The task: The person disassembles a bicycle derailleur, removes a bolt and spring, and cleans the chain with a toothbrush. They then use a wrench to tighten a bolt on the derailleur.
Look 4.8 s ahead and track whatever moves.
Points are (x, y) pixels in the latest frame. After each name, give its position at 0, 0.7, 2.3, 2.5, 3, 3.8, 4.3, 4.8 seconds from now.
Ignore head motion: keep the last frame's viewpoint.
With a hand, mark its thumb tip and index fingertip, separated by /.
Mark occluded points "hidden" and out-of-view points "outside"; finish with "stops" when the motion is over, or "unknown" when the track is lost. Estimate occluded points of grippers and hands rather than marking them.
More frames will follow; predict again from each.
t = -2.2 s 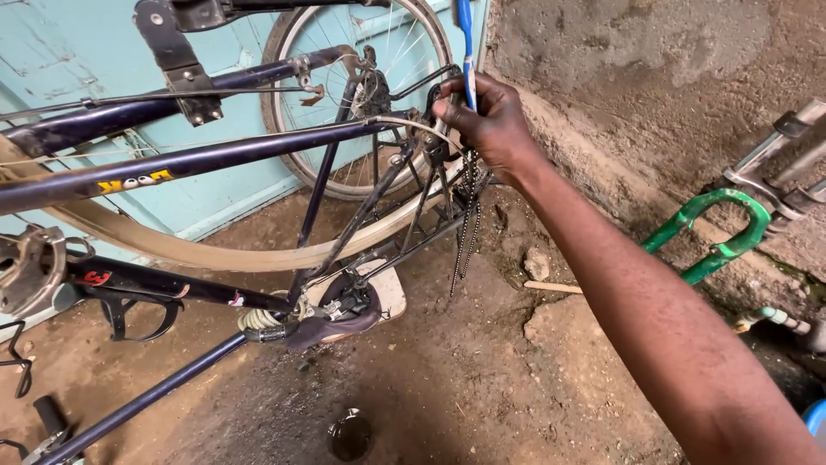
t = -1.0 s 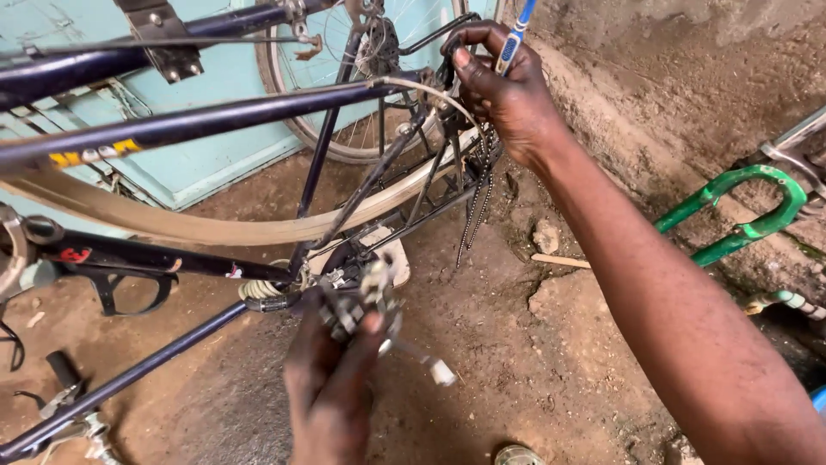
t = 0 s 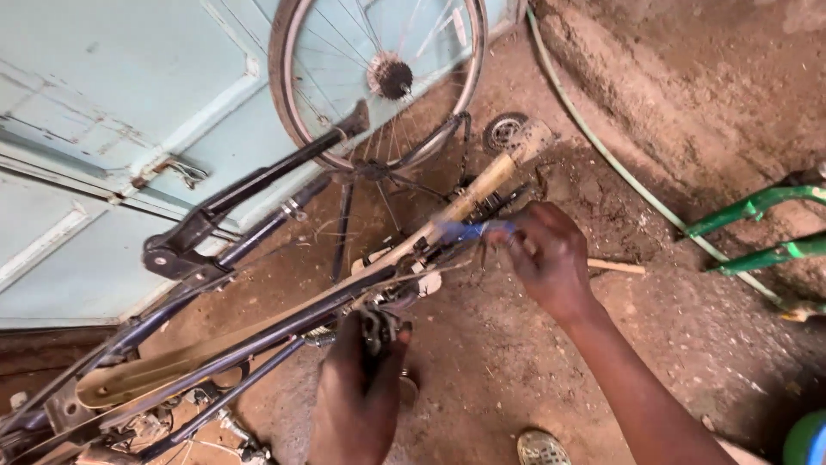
blue and white toothbrush: (480, 230) (481, 272) outside (394, 409) (409, 392) (409, 392) hidden hidden
silver rear derailleur: (379, 328) (401, 287) outside outside outside (351, 450) (383, 339) (393, 350)
left hand: (404, 337)/(390, 337) (406, 299)/(382, 267) outside outside outside outside/(362, 441) (380, 362)/(361, 290) (368, 370)/(360, 285)
right hand: (491, 231)/(494, 227) (494, 259)/(497, 272) outside (389, 452)/(384, 448) outside (429, 398)/(426, 381) (432, 255)/(424, 246) (443, 261)/(423, 242)

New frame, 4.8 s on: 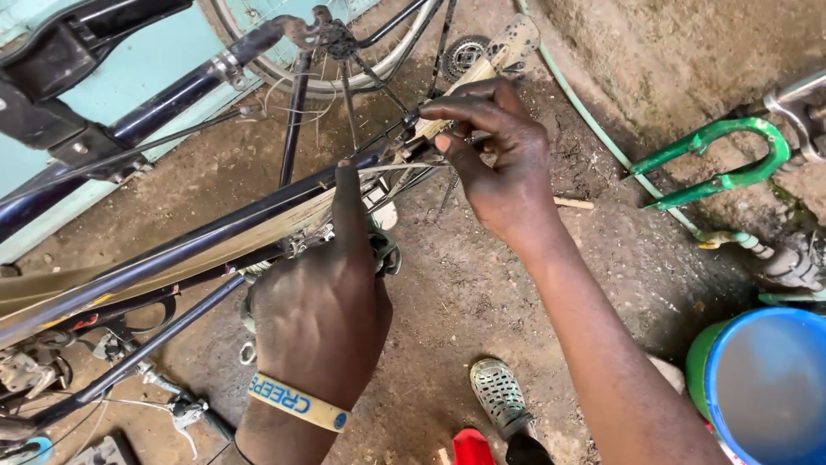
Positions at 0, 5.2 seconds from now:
silver rear derailleur: (383, 252) outside
left hand: (350, 279)/(340, 164) outside
right hand: (444, 144)/(427, 109) outside

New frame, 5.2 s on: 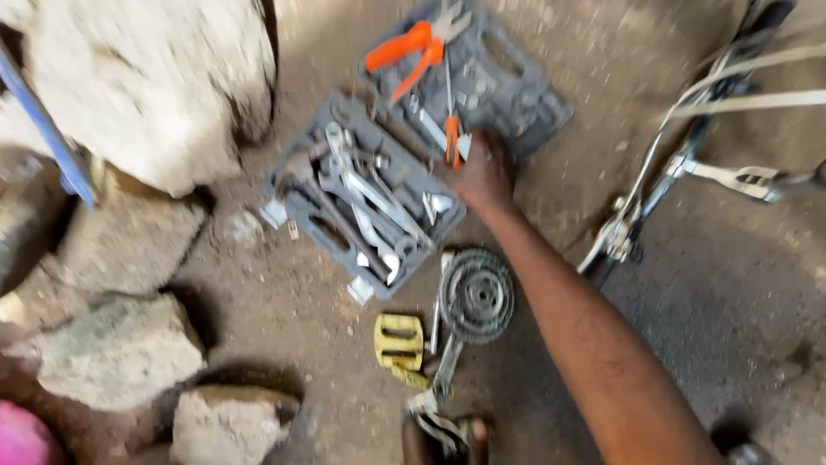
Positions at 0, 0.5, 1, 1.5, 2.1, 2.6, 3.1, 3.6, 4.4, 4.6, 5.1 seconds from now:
silver rear derailleur: (441, 426) (463, 243) (434, 229) (438, 216) (440, 215) (451, 212) outside outside hidden hidden hidden
folding hex key multi-tool: (465, 147) (493, 168) (543, 172) (542, 172) (476, 238) (607, 439) outside outside hidden hidden outside
orange-handled screwdriver: (452, 127) (466, 143) (517, 134) (522, 124) stops
left hand: (471, 407)/(438, 396) (446, 263)/(451, 220) (444, 188)/(448, 165) (421, 214)/(432, 190) (418, 216)/(430, 198) (419, 213)/(443, 195) outside outside unknown
right hand: (436, 162)/(468, 141) (473, 172)/(476, 168) (518, 173)/(525, 167) (525, 171)/(539, 158) (459, 248)/(468, 200) (571, 422)/(573, 399) outside outside unknown

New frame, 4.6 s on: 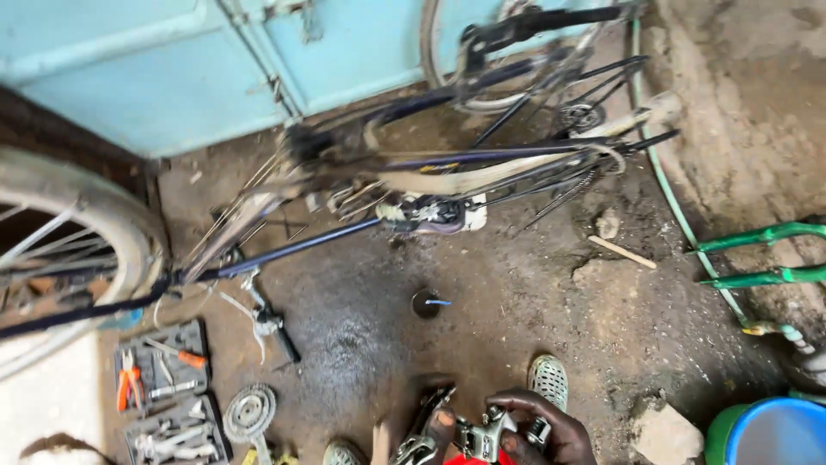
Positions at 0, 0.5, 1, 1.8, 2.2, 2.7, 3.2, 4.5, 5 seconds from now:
silver rear derailleur: (462, 437) (605, 348) (695, 290) (721, 271) (734, 295) (743, 229) (703, 242) (675, 261) (613, 246)
folding hex key multi-tool: (538, 430) (649, 359) (756, 297) (757, 274) (806, 259) (792, 233) (730, 246) (758, 272) (698, 336)
left hand: (447, 406)/(455, 382) (689, 359)/(611, 320) (720, 285)/(709, 309) (731, 270)/(705, 255) (736, 298)/(722, 303) (730, 225)/(728, 224) (713, 237)/(688, 242) (674, 243)/(672, 255) (602, 227)/(610, 239)
right hand: (503, 429)/(492, 400) (633, 357)/(614, 333) (733, 283)/(707, 283) (776, 233)/(759, 236) (824, 222)/(802, 235) (786, 231)/(759, 233) (742, 247)/(709, 256) (739, 255)/(737, 259) (689, 299)/(671, 311)

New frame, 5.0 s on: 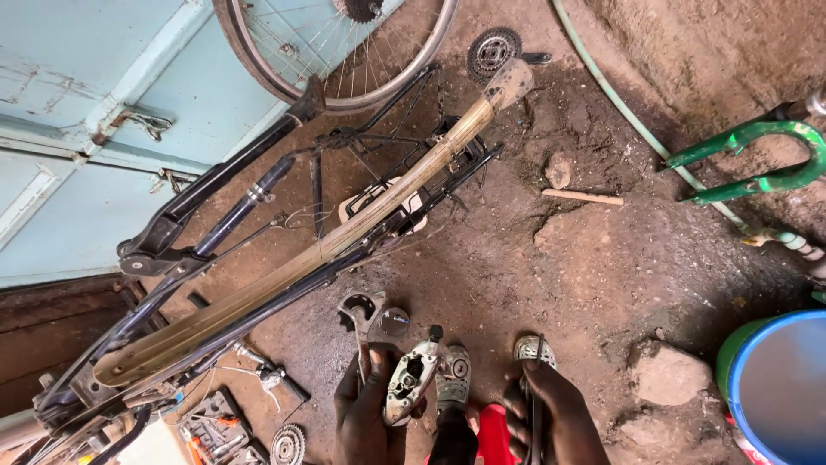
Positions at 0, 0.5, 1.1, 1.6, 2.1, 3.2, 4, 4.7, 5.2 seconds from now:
silver rear derailleur: (398, 368) (386, 381) (419, 412) (420, 367) (413, 260) (403, 218) (376, 216) (366, 223) (383, 217)
folding hex key multi-tool: (533, 413) (515, 425) (486, 437) (507, 413) (463, 318) (421, 271) (421, 265) (431, 291) (436, 290)
left hand: (380, 352)/(399, 357) (368, 371)/(379, 375) (405, 419)/(399, 381) (408, 344)/(417, 359) (416, 226)/(404, 254) (415, 165)/(399, 184) (362, 191)/(380, 188) (351, 184)/(376, 199) (368, 186)/(386, 193)
right hand: (525, 368)/(512, 382) (472, 395)/(470, 417) (484, 406)/(479, 425) (473, 402)/(464, 407) (465, 319)/(438, 328) (418, 277)/(422, 304) (419, 273)/(421, 296) (417, 261)/(426, 293) (421, 286)/(422, 286)

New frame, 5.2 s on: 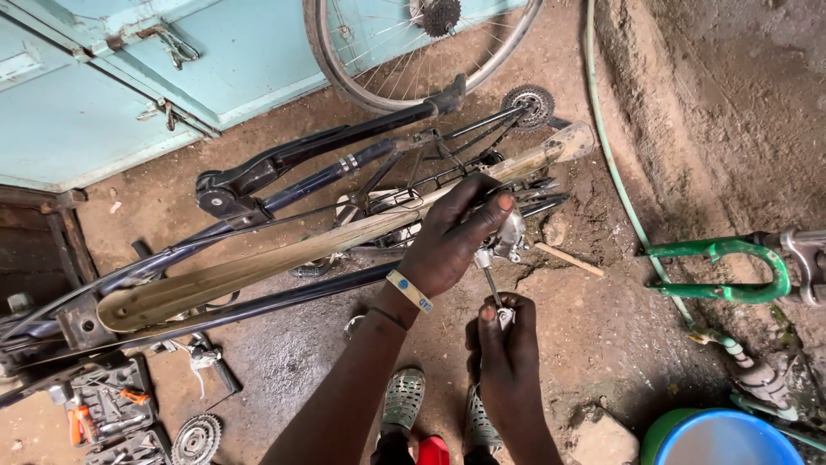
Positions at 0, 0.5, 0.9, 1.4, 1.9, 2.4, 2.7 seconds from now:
folding hex key multi-tool: (503, 316) (506, 312) (507, 339) (505, 317) (500, 315) (514, 331) (509, 323)
right hand: (491, 309)/(486, 309) (496, 312)/(477, 297) (507, 312)/(502, 311) (501, 328)/(498, 284) (499, 324)/(495, 281) (522, 307)/(488, 282) (501, 330)/(505, 287)

